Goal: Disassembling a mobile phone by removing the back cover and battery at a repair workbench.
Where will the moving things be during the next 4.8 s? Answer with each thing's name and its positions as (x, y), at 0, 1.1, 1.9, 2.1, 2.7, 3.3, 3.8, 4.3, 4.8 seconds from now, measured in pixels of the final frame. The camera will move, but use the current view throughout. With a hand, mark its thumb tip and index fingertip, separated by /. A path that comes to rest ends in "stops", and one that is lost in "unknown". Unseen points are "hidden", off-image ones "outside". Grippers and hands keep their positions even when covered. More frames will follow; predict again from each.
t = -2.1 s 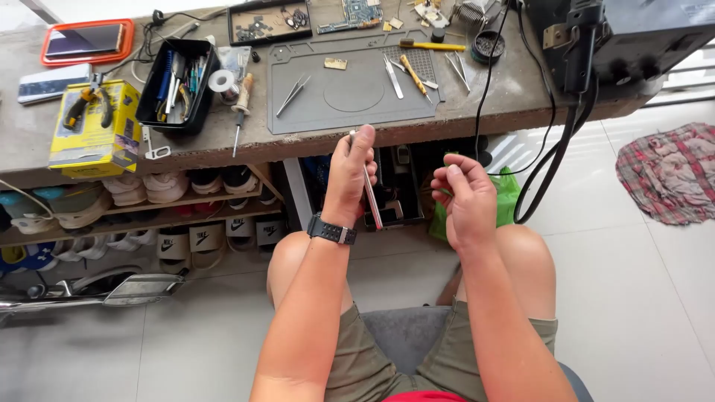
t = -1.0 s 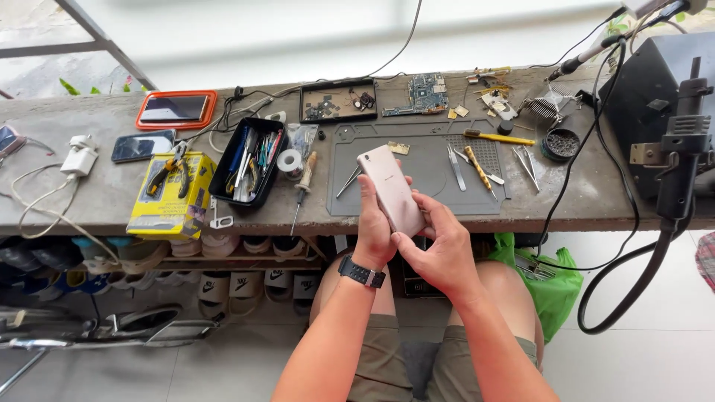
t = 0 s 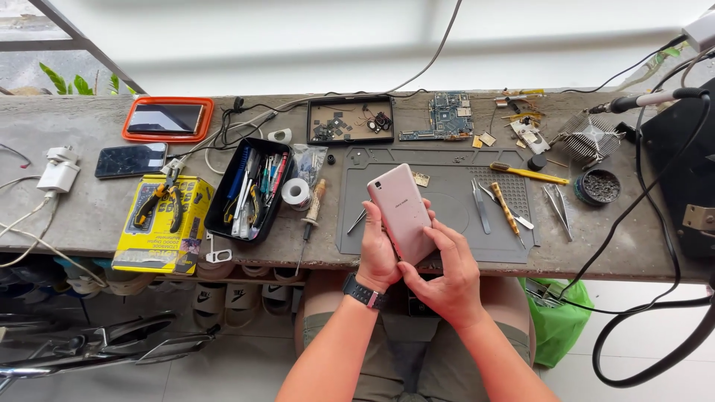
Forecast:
pink smartphone body: (402, 213) (422, 224) (431, 234) (422, 223) (402, 216) (405, 215) (396, 219) (398, 213) (404, 217)
pink phone back cover: (403, 213) (430, 237) (442, 253) (455, 236) (459, 251) (461, 250) (458, 235) (445, 260) (462, 253)
left hand: (363, 202)/(417, 194) (443, 242)/(416, 188) (452, 253)/(422, 192) (442, 243)/(418, 191) (393, 213)/(414, 194) (415, 231)/(417, 201) (384, 217)/(404, 195) (373, 200)/(407, 192) (381, 203)/(419, 199)
right hand: (400, 260)/(427, 228) (434, 227)/(429, 197) (439, 206)/(419, 188) (457, 183)/(438, 179) (479, 217)/(474, 209) (479, 216)/(474, 209) (485, 220)/(490, 196) (453, 229)/(451, 222) (402, 254)/(403, 252)

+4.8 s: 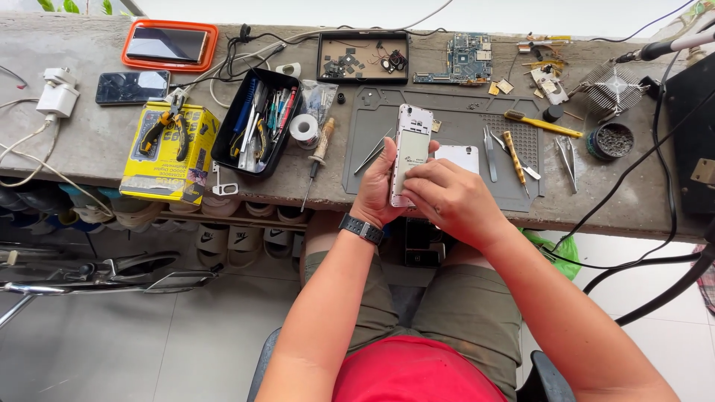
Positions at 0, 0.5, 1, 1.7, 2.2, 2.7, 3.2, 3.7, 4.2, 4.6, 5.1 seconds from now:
flat phone battery: (412, 159) (417, 157) (456, 139) (491, 160) (499, 167) (482, 158) (487, 167) (487, 169) (491, 163) stops
left hand: (389, 140)/(428, 139) (401, 143)/(416, 126) (387, 134)/(419, 130) (386, 135)/(416, 128) (387, 135)/(416, 128) (390, 140)/(425, 130) stops
right hand: (407, 188)/(408, 186) (408, 197)/(401, 192) (478, 150)/(471, 149) (499, 184)/(513, 175) (496, 180)/(505, 165) (493, 163)/(495, 155) (495, 171)/(495, 165) (492, 174)/(492, 170) (498, 171)/(501, 165) stops

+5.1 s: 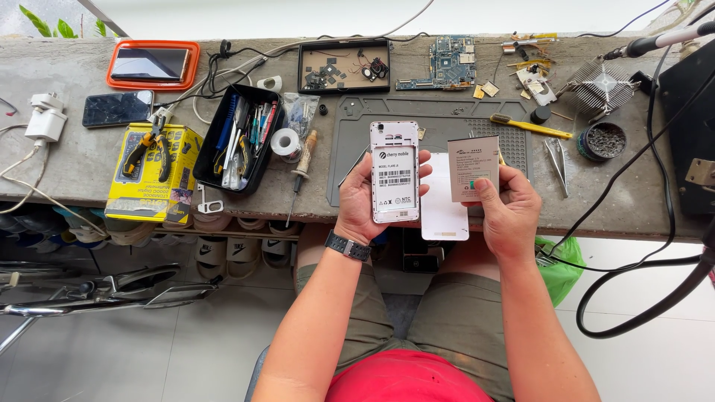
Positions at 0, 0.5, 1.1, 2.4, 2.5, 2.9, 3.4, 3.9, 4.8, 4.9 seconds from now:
pink smartphone body: (394, 172) (398, 176) (411, 178) (393, 168) (386, 167) (368, 174) (377, 180) (405, 174) (423, 194) (421, 194)
pink phone back cover: (442, 199) (442, 199) (442, 199) (442, 199) (442, 199) (442, 199) (439, 202) (484, 192) (461, 173) (458, 172)
flat phone battery: (474, 169) (473, 168) (475, 169) (444, 186) (445, 186) (447, 197) (447, 198) (494, 185) (464, 178) (459, 177)
left hand: (371, 154)/(407, 144) (391, 170)/(397, 133) (391, 178)/(383, 135) (381, 165)/(387, 133) (373, 158)/(388, 131) (335, 151)/(392, 133) (352, 156)/(392, 144) (394, 156)/(407, 157) (427, 177)/(413, 148) (424, 179)/(413, 149)
right hand: (483, 177)/(489, 170) (483, 178)/(488, 169) (483, 177)/(489, 168) (425, 209)/(432, 197) (423, 213)/(432, 197) (453, 225)/(472, 207) (465, 223)/(480, 211) (515, 218)/(527, 203) (486, 208)/(496, 194) (482, 207)/(492, 192)

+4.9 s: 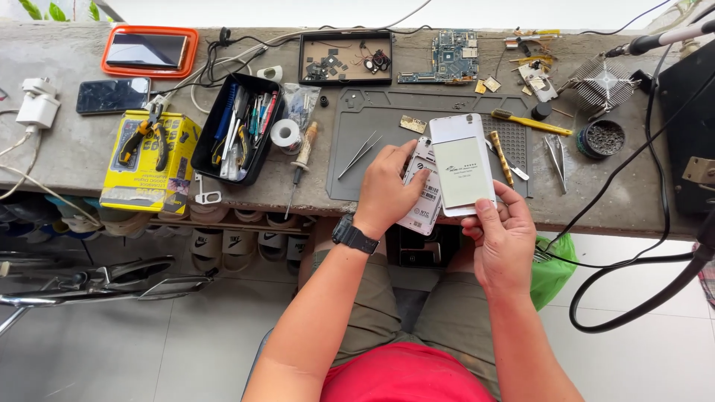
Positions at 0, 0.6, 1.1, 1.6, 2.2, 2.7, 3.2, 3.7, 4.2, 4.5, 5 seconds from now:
pink smartphone body: (422, 188) (427, 180) (423, 178) (423, 178) (423, 178) (423, 178) (423, 178) (423, 178) (433, 180) (436, 185) (427, 190)
pink phone back cover: (463, 164) (468, 161) (453, 172) (356, 184) (64, 163) (104, 139) (101, 157) stops
flat phone battery: (461, 171) (462, 170) (449, 177) (362, 192) (73, 168) (108, 146) (100, 161) stops
metal tweezers: (359, 155) (359, 155) (359, 155) (359, 155) (359, 155) (359, 155) (359, 155) (359, 155) (359, 155) (359, 155) (357, 124)
left hand: (426, 173)/(416, 142) (409, 164)/(409, 144) (407, 162)/(414, 151) (347, 199)/(335, 161) (56, 169)/(34, 155) (102, 150)/(80, 137) (101, 124)/(94, 113) (415, 206)/(418, 193) (402, 200)/(404, 182) (390, 184)/(387, 170) (349, 135)/(349, 127)
right hand: (483, 201)/(494, 186) (485, 199)/(491, 186) (470, 207)/(479, 192) (365, 245)/(376, 212) (384, 229)/(382, 209) (384, 220)/(383, 204) (382, 214)/(380, 203) (488, 220)/(482, 212) (450, 218)/(453, 212) (461, 222)/(459, 215) (483, 178)/(461, 174)

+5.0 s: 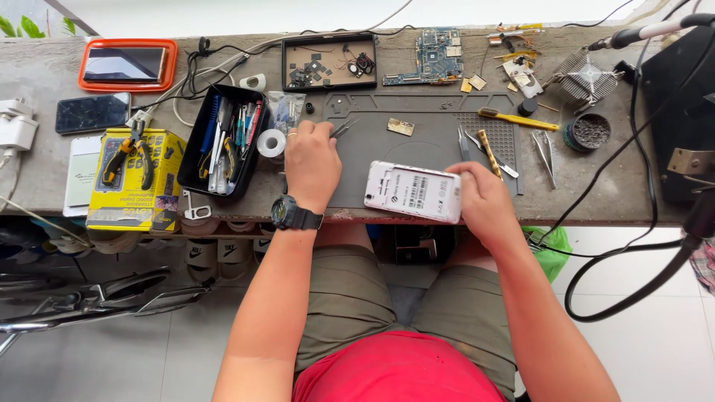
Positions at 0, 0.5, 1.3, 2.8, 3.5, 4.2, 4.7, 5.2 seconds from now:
pink smartphone body: (413, 192) (432, 178) (430, 186) (599, 158) stops
left hand: (332, 141)/(332, 132) (424, 202)/(413, 162) (412, 204)/(400, 170) (502, 139)/(500, 105) outside (694, 20)/outside outside outside
right hand: (468, 177)/(446, 174) (460, 181)/(457, 169) outside outside outside outside outside outside

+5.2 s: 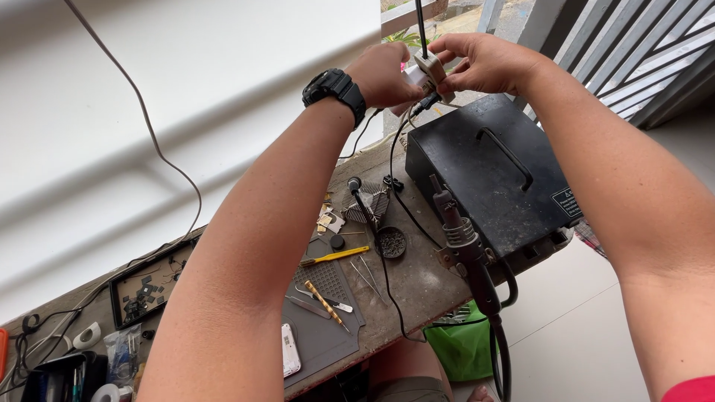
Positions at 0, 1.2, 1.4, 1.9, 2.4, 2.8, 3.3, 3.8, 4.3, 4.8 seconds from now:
beige power strip with white charger: (430, 78) (397, 56) (396, 42) (403, 42) (408, 32) (406, 33) (410, 37) (407, 42) (405, 58) (403, 69)
black power plug with cord: (427, 102) (416, 86) (418, 73) (415, 65) (428, 50) (423, 54) (439, 76) hidden hidden hidden
left hand: (422, 94)/(406, 63) (391, 91)/(394, 45) (392, 77)/(392, 32) (395, 76)/(379, 34) (403, 73)/(381, 31) (397, 71)/(376, 29) (400, 74)/(382, 29) (398, 80)/(382, 35) (399, 90)/(387, 47) (402, 100)/(393, 57)
right hand: (440, 92)/(425, 55) (412, 73)/(397, 56) (410, 55)/(401, 44) (408, 68)/(411, 62) (409, 52)/(407, 50) (410, 66)/(408, 71) (428, 86)/(448, 60) (456, 58)/(457, 51) (457, 72)/(457, 51) (470, 86)/(465, 77)

